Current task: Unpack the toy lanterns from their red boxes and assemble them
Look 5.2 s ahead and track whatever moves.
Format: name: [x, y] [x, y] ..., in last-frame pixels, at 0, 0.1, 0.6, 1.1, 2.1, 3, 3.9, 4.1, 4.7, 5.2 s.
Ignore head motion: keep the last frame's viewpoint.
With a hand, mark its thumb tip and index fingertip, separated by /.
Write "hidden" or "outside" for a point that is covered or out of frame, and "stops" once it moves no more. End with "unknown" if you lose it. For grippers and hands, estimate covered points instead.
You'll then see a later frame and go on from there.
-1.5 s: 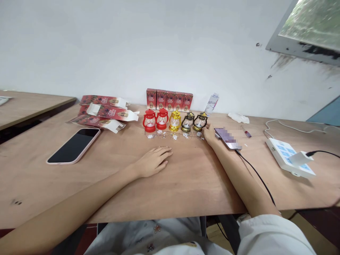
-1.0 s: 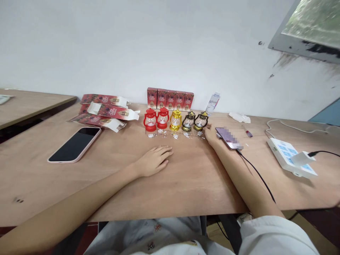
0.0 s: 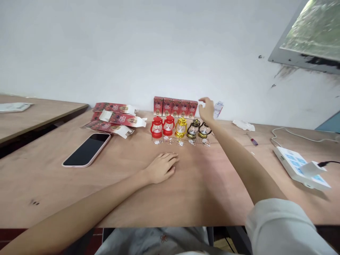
red lantern box: [158, 106] [158, 106] [158, 106] [157, 108] [173, 149] [172, 147] [171, 146] [172, 147] [170, 140] [170, 140]
white toy lantern: hidden hidden hidden hidden hidden hidden hidden hidden [199, 138] [199, 147]
left hand: [175, 168]/[180, 161] [175, 169]/[180, 161] [180, 171]/[183, 164] [181, 170]/[182, 164] [169, 147]/[167, 140] [166, 144]/[167, 142] [166, 144]/[165, 140] [169, 149]/[163, 140] [169, 151]/[157, 133] [169, 159]/[154, 130]
right hand: [201, 108]/[199, 102] [187, 104]/[185, 98] [159, 110]/[158, 98] [155, 110]/[157, 101] [187, 150]/[186, 138] [194, 148]/[190, 137] [187, 151]/[186, 150] [186, 151]/[183, 151] [205, 136]/[204, 137] [207, 136]/[207, 137]

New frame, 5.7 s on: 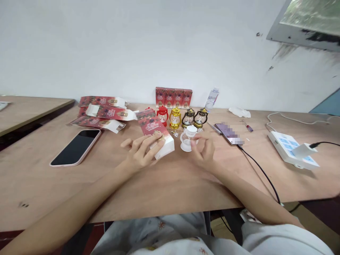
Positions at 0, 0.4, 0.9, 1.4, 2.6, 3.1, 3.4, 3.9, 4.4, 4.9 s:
red lantern box: [154, 130] [150, 133] [147, 133] [144, 135] [103, 118] [69, 144] [68, 145] [64, 145] stops
white toy lantern: [189, 139] [189, 138] [189, 138] [189, 138] [189, 138] [189, 138] [189, 138] [179, 143] [171, 151] [170, 153]
left hand: [163, 156]/[157, 144] [164, 156]/[159, 143] [163, 154]/[162, 145] [168, 152]/[168, 150] [117, 127]/[116, 120] [75, 153]/[84, 143] [75, 153]/[88, 144] [151, 150]/[155, 142] [166, 153]/[158, 159] [168, 162]/[160, 170]
right hand: [191, 143]/[193, 138] [177, 157]/[173, 151] [175, 154]/[175, 160] [174, 153]/[172, 158] [178, 164]/[171, 160] [184, 143]/[193, 127] [181, 145]/[195, 129] [172, 153]/[181, 143] [167, 164]/[172, 152] [167, 166]/[171, 153]

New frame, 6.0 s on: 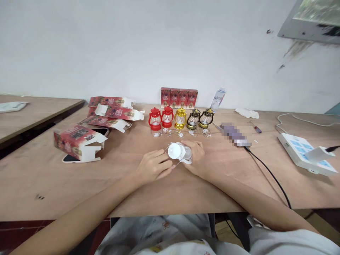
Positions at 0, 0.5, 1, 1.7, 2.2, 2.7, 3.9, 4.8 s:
white toy lantern: [180, 152] [185, 147] [180, 154] [182, 149] [183, 147] [183, 146] [165, 147] [146, 134]
thin wire lantern handle: [175, 163] [170, 150] [168, 159] [160, 154] [160, 151] [160, 152] hidden [156, 152]
left hand: [174, 164]/[166, 169] [169, 161]/[164, 162] [170, 166]/[160, 169] [160, 150]/[155, 159] [160, 152]/[156, 154] [165, 153]/[163, 149] [158, 137]/[156, 146] [140, 128]/[143, 131]
right hand: [179, 155]/[181, 143] [187, 144]/[187, 137] [186, 148]/[178, 146] [182, 149]/[183, 139] [183, 150]/[183, 139] [182, 150]/[183, 139] [178, 156]/[181, 147] [175, 146]/[175, 148]

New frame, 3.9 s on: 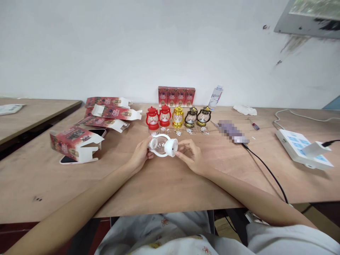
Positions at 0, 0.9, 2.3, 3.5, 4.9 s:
white toy lantern: [162, 146] [144, 134] [149, 129] [151, 128] [145, 129]
tiny white pull tab: hidden [170, 144] [159, 150] stops
left hand: [155, 136]/[154, 145] [138, 127]/[140, 130] unknown
right hand: [175, 155]/[178, 146] [172, 145]/[173, 147] [157, 133]/[156, 133] [160, 131]/[159, 128] [156, 137]/[157, 137]

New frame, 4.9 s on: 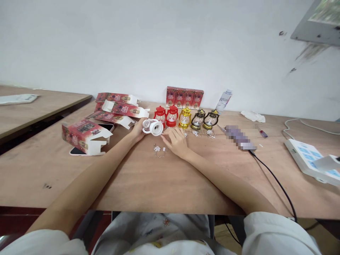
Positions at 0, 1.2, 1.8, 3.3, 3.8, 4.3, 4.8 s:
left hand: [149, 117]/[150, 120] [148, 126]/[153, 125] [150, 127]/[149, 126] [151, 126]/[150, 127] [148, 127]/[151, 125] [147, 130]/[153, 126] [147, 129]/[154, 127]

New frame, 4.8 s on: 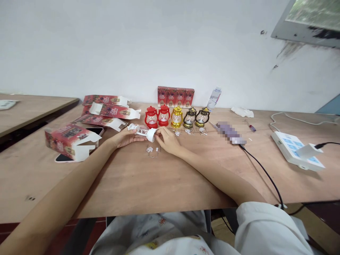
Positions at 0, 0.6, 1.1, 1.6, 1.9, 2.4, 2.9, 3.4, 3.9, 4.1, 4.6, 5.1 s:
white toy lantern: [143, 132] [143, 134] [143, 133] [143, 134] [144, 133] [144, 132] [133, 120] [131, 120] [140, 129] [142, 130] [146, 131] [145, 128]
left hand: [139, 130]/[146, 128] [140, 131]/[144, 131] [141, 131]/[144, 132] [141, 130]/[145, 131] [143, 129]/[145, 130] [144, 126]/[141, 130] [119, 113]/[132, 122] [118, 112]/[132, 122] [138, 120]/[131, 125] [146, 126]/[136, 127] [149, 127]/[139, 128] [150, 132]/[145, 125]
right hand: [156, 136]/[155, 137] [155, 139]/[155, 139] [156, 139]/[155, 140] [155, 140]/[155, 140] [155, 140]/[155, 139] [155, 141]/[155, 141] [160, 140]/[154, 139] [148, 149]/[148, 146] [143, 162]/[145, 149] [149, 163]/[146, 149] [148, 159]/[148, 149] [148, 157]/[148, 151]

